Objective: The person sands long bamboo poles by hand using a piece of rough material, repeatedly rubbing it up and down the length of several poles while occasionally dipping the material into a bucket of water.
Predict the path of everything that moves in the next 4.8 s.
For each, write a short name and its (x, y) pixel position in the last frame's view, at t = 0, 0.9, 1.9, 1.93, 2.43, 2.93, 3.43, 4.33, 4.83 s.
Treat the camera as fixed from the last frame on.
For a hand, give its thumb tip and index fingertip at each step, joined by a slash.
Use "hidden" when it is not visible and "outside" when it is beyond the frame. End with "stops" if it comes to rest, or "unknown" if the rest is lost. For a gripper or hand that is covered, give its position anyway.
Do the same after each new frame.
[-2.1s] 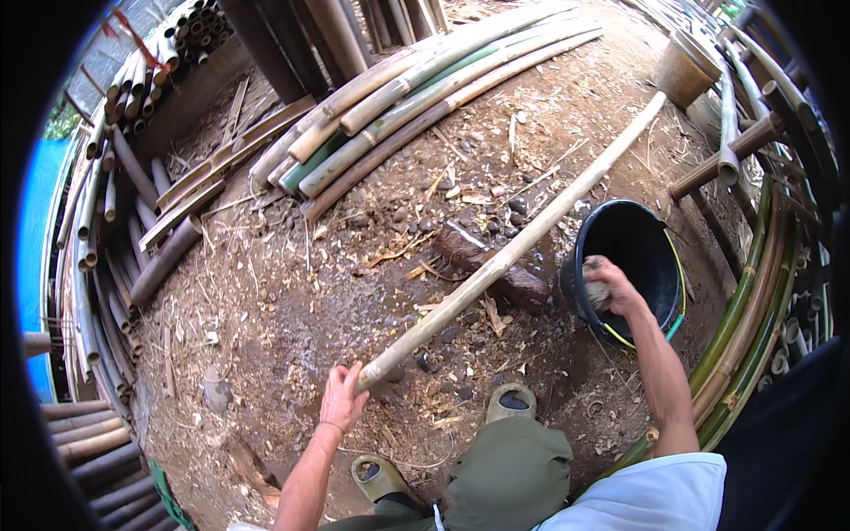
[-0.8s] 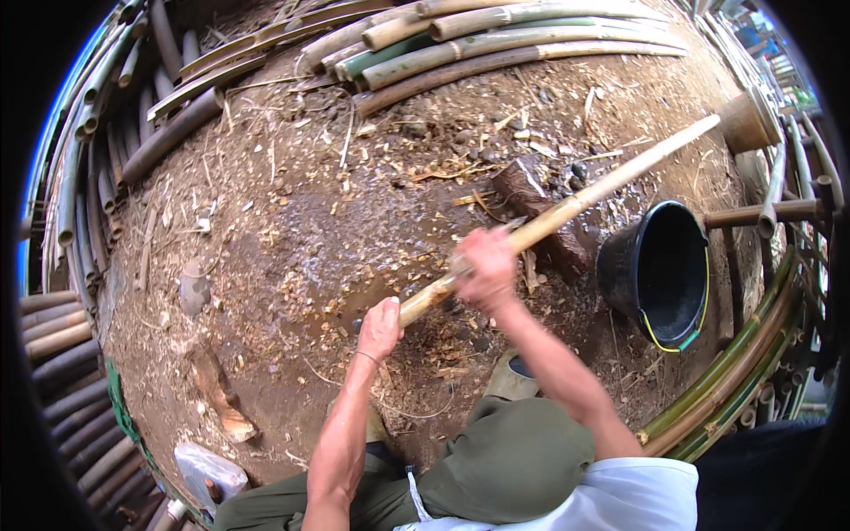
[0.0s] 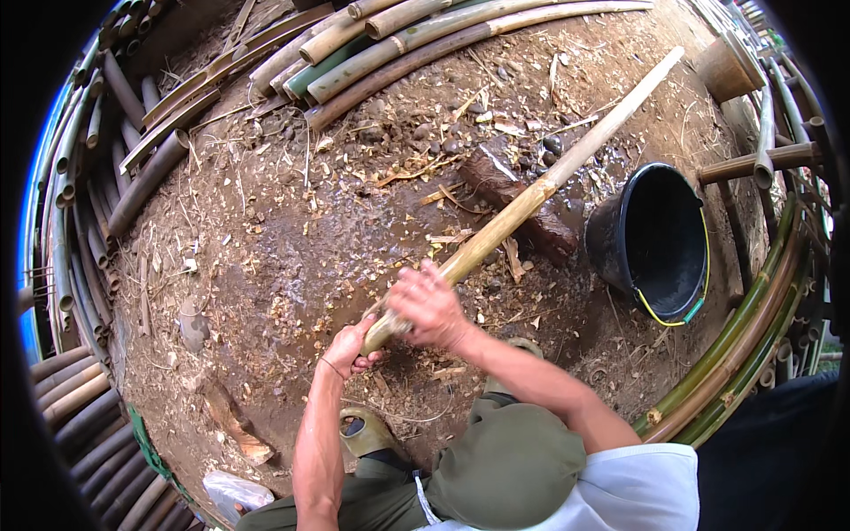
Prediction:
long pale bamboo pole: (534, 198) (514, 212) (548, 175) (547, 175) (398, 284) (392, 313) (372, 336) (352, 340) (359, 336)
fibrous scrubbing wad: (398, 316) (530, 196) (631, 134) (649, 146) (630, 176) (597, 221) (380, 341) (398, 297) (432, 273)
left hand: (369, 311)/(384, 337) (378, 319)/(379, 322) (435, 303)/(413, 286) (427, 308)/(406, 291) (250, 421)/(246, 408) (312, 391)/(297, 373) (302, 403)/(282, 387) (293, 392)/(275, 377) (290, 407)/(285, 392)
right hand: (391, 309)/(396, 291) (513, 197)/(518, 188) (617, 139)/(631, 122) (638, 147)/(650, 133) (634, 214)/(631, 218) (579, 184)/(553, 168) (390, 337)/(371, 324) (380, 285)/(374, 273) (417, 261)/(416, 257)

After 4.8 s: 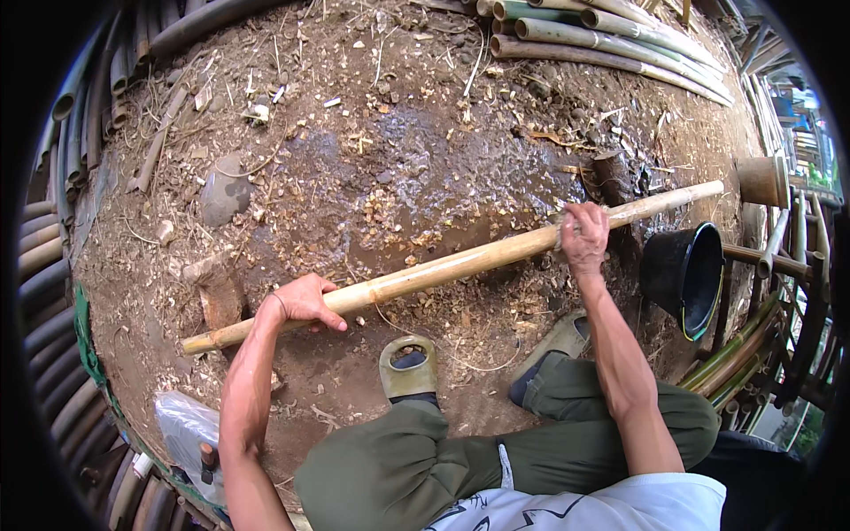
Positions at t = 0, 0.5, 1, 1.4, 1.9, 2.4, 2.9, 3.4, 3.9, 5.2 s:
long pale bamboo pole: (458, 265) (457, 265) (445, 259) (489, 243) (456, 266) (450, 278) (412, 264) (407, 265) (344, 363) (559, 217)
fibrous scrubbing wad: (566, 231) (557, 243) (461, 253) (503, 246) (549, 238) (522, 256) hidden hidden hidden (703, 276)
left hand: (341, 328)/(331, 307) (337, 310)/(327, 289) (332, 322)/(324, 300) (334, 290)/(325, 277) (340, 320)/(330, 305) (347, 314)/(338, 303) (364, 302)/(354, 286) (369, 307)/(359, 290) (280, 348)/(303, 354) (381, 293)/(369, 244)
right hand: (557, 216)/(555, 211) (531, 229)/(530, 221) (469, 239)/(465, 230) (425, 250)/(424, 239) (546, 218)/(541, 214) (521, 238)/(514, 231) (434, 252)/(425, 231) (424, 234)/(414, 206) (297, 300)/(284, 275) (717, 261)/(709, 263)

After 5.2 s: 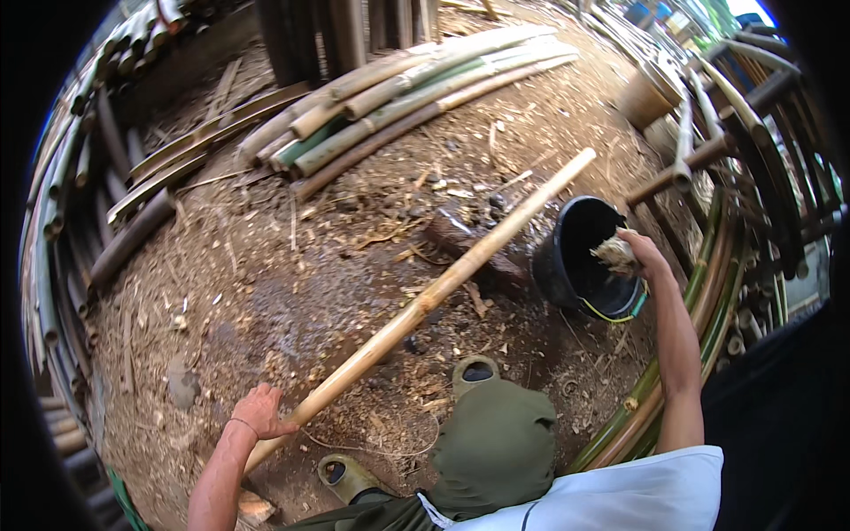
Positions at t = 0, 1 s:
long pale bamboo pole: (425, 303) (412, 325)
fibrous scrubbing wad: (615, 254) (577, 232)
left hand: (300, 429)/(282, 395) (335, 413)/(320, 398)
right hand: (619, 229)/(614, 236) (580, 220)/(561, 203)

